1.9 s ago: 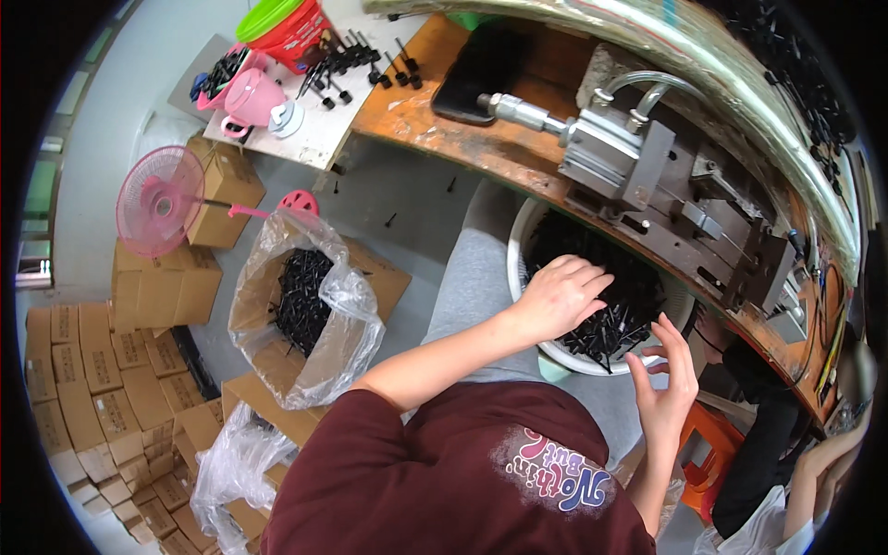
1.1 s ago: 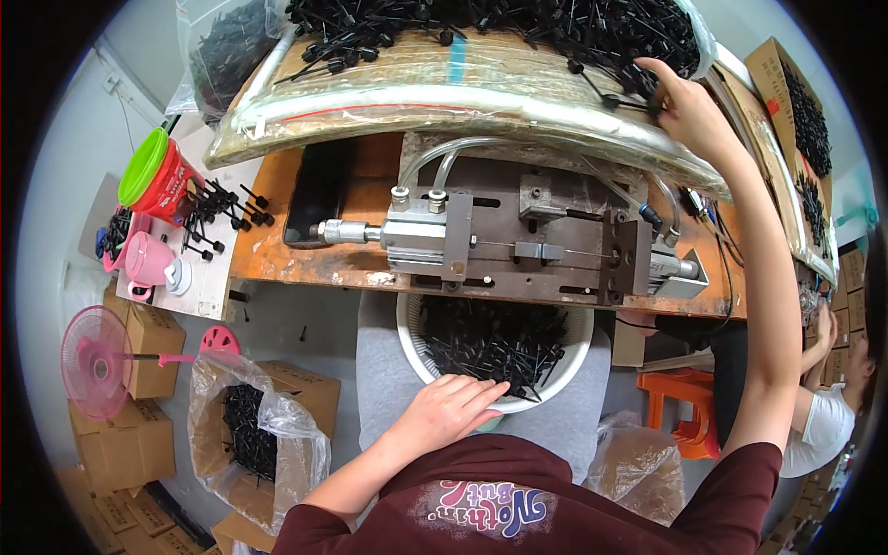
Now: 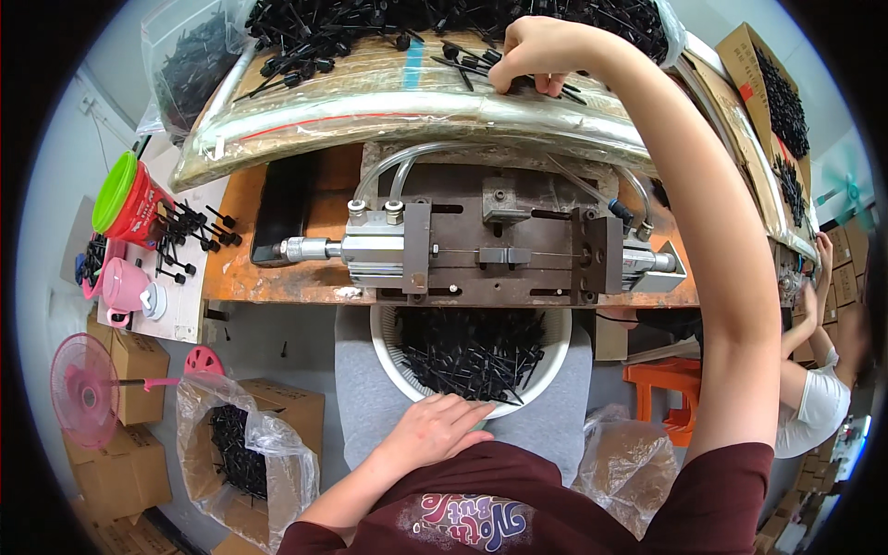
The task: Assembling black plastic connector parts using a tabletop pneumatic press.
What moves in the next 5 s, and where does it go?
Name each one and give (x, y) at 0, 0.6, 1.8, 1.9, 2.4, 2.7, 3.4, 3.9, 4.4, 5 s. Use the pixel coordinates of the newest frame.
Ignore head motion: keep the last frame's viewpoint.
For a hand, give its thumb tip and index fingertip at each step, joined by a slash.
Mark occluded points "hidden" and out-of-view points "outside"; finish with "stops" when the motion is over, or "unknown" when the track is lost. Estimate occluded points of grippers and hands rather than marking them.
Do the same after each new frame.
bunch of black plastic wands: (506, 72) (493, 78) (504, 335) (510, 334) (601, 358) (665, 354) (633, 342) (616, 366) (645, 346) (619, 368)
black plastic wand with cap: hidden hidden (411, 368) (430, 377) (492, 274) (499, 262) (506, 243) (499, 275) hidden hidden
left hand: (489, 436)/(492, 404) (490, 443)/(497, 412) (411, 398)/(393, 333) (429, 404)/(421, 360) (470, 348)/(476, 318) (500, 340)/(503, 316) (504, 320)/(505, 298) (538, 365)/(552, 328) (504, 350)/(508, 320) (503, 324)/(505, 301)
right hand: (505, 77)/(519, 66) (540, 94)/(520, 76) (485, 358)/(491, 332) (499, 371)/(501, 341) (576, 348)/(600, 330) (647, 349)/(647, 338) (645, 343)/(641, 335) (608, 358)/(610, 355) (631, 325)/(618, 306) (593, 341)/(601, 324)

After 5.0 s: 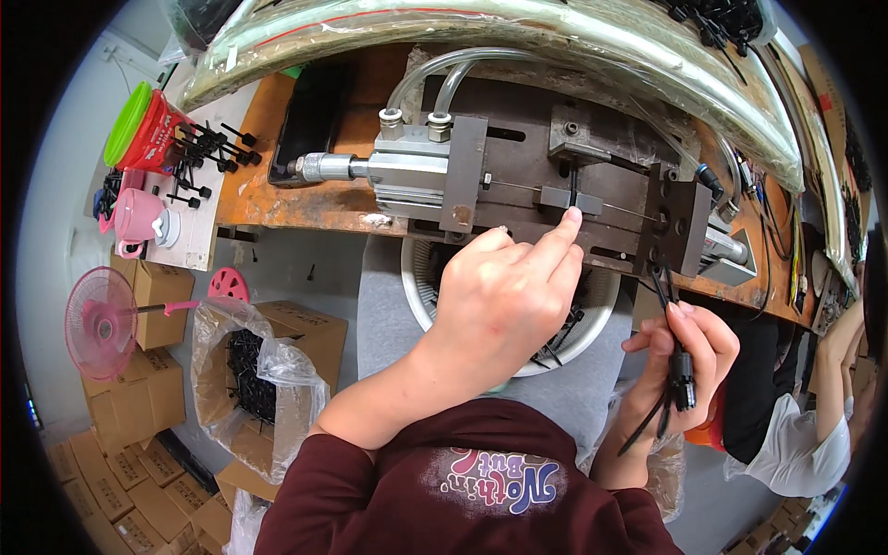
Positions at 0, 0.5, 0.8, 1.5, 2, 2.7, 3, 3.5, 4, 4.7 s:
bunch of black plastic wands: (679, 368) (621, 365) (608, 386) (676, 373) (683, 397) (614, 386) (683, 369) (678, 365) hidden hidden
black plastic wand with cap: (573, 187) (568, 231) hidden hidden hidden hidden hidden hidden hidden hidden
black plastic wand with cap: hidden (609, 270) (585, 292) (583, 196) (575, 185) hidden hidden hidden hidden hidden
black plastic wand with cap: hidden hidden hidden hidden hidden (600, 295) (574, 194) (574, 186) hidden hidden
black plastic wand with cap: hidden hidden hidden hidden hidden hidden hidden hidden (605, 305) (576, 191)
left hand: (556, 282)/(564, 255) (601, 378)/(610, 327) (592, 386)/(596, 338) (563, 290)/(564, 265) (556, 277)/(562, 252) (578, 368)/(598, 322) (569, 295)/(571, 267) (564, 286)/(567, 256) (570, 356)/(601, 329) (557, 282)/(567, 254)
right hand: (657, 327)/(670, 309) (591, 326)/(610, 285) (579, 328)/(597, 292) (670, 365)/(641, 336) (660, 378)/(670, 340) (629, 303)/(637, 272) (706, 344)/(638, 363) (714, 331)/(643, 322) (686, 313)/(628, 258) (686, 322)/(614, 345)

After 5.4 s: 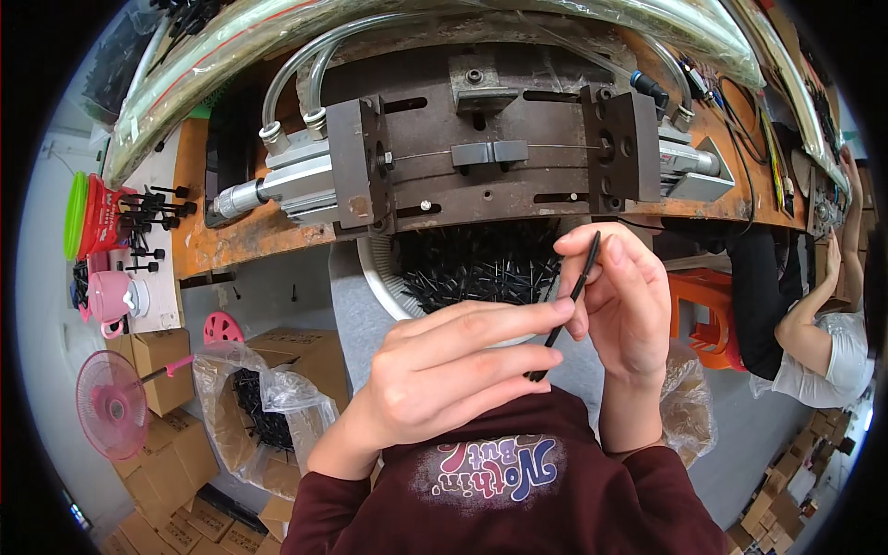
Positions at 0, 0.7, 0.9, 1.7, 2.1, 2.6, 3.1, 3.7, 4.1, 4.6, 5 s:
black plastic wand with cap: (573, 298) (536, 317) (528, 316) (526, 321) (531, 317) (521, 319) (514, 209) (491, 137) (491, 137) hidden hidden
left hand: (538, 386)/(551, 348) (499, 398)/(498, 369) (496, 399)/(495, 370) (504, 398)/(499, 366) (506, 396)/(501, 365) (505, 389)/(500, 358) (508, 307)/(505, 275) (501, 241)/(499, 213) (501, 243)/(502, 216) (539, 240)/(527, 167) outside
right hand: (619, 240)/(561, 239) (607, 211)/(572, 212) (571, 226)/(540, 235) (562, 256)/(534, 260) (566, 258)/(534, 255) (534, 281)/(531, 263) (556, 228)/(573, 155) (667, 520)/(650, 461) (460, 529)/(435, 513) (460, 448)/(447, 448) outside

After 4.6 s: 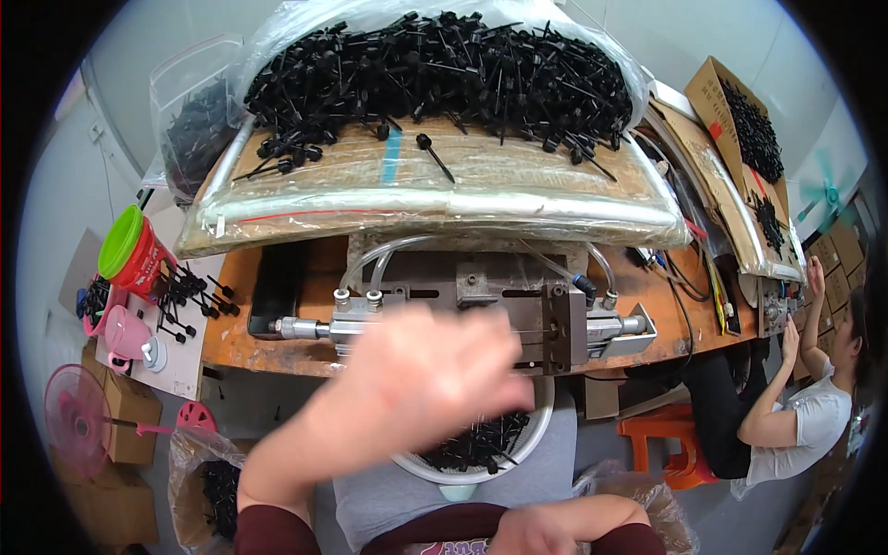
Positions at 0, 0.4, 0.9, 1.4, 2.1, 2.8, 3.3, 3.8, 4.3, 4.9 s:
black plastic wand with cap: (436, 158) (435, 170) (434, 154) (406, 228) (462, 313) (477, 332) (478, 322) (477, 354) hidden hidden
bunch of black plastic wands: hidden hidden (531, 74) (535, 83) (483, 144) (506, 163) stops
black plastic wand with cap: hidden hidden hidden hidden hidden hidden hidden (540, 333) (478, 320) (474, 341)
left hand: (501, 390)/(497, 349) (415, 167)/(425, 161) (428, 158)/(436, 145) (410, 273)/(422, 200) (447, 384)/(458, 294) (476, 407)/(481, 385) (476, 395)/(478, 376) (474, 300)/(478, 279) (475, 167)/(488, 154) (451, 86)/(451, 92)
right hand: (438, 539)/(431, 530) (564, 197)/(565, 170) (475, 92)/(524, 45) (520, 88)/(517, 49) (502, 154)/(480, 109) (566, 171)/(558, 156) (623, 140)/(607, 127) (538, 372)/(546, 349) (484, 392)/(486, 379) (488, 359)/(499, 334)

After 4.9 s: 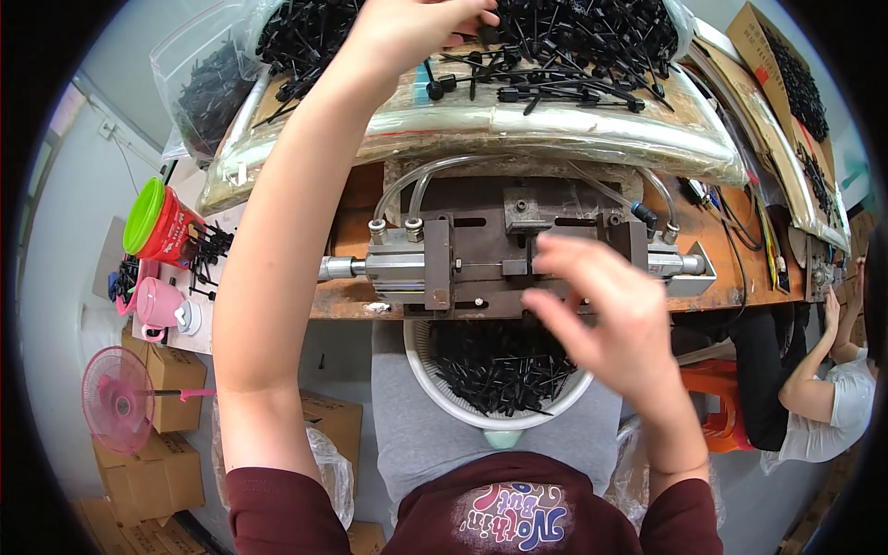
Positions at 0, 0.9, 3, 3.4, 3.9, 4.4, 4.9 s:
bunch of black plastic wands: (555, 80) (547, 64) (617, 353) (668, 334) (663, 356) (660, 327) (661, 349)
black plastic wand with cap: (483, 28) (532, 270) hidden hidden hidden hidden hidden
black plastic wand with cap: hidden hidden (564, 282) (531, 262) (529, 282) hidden hidden
black plastic wand with cap: hidden hidden hidden hidden (599, 356) (531, 267) (532, 255)
left hand: (484, 2)/(484, 10) (528, 332)/(525, 298) (569, 362)/(566, 316) (532, 336)/(533, 314) (578, 394)/(594, 330) (529, 345)/(530, 321) (534, 335)/(537, 305)
right hand: (545, 291)/(557, 263) (559, 76)/(534, 51) (592, 333)/(603, 309) (644, 318)/(667, 299) (616, 343)/(635, 319) (668, 308)/(649, 300) (635, 336)/(644, 316)

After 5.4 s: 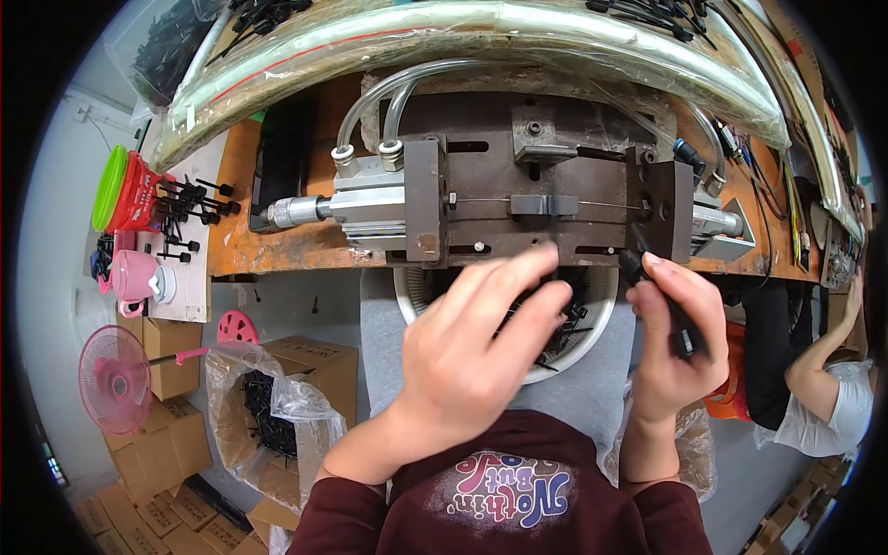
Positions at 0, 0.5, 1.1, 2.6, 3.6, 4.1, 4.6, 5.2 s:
black plastic wand with cap: (551, 225) (544, 192) hidden hidden hidden hidden hidden hidden
black plastic wand with cap: hidden (657, 306) (605, 288) (543, 187) hidden hidden hidden hidden
black plastic wand with cap: hidden (664, 319) (623, 312) (503, 285) (546, 353) (555, 346) (549, 366) (519, 365)
left hand: (543, 324)/(559, 291) (543, 295)/(549, 261) (566, 362)/(582, 322) (495, 364)/(500, 331) (528, 449)/(523, 408) (534, 439)/(508, 380) unknown
right hand: (642, 287)/(653, 271) (625, 318)/(672, 249) (628, 288)/(615, 256) (560, 291)/(555, 267) (545, 358)/(543, 349) (550, 354)/(550, 342) (543, 368)/(550, 364) (513, 361)/(520, 359)

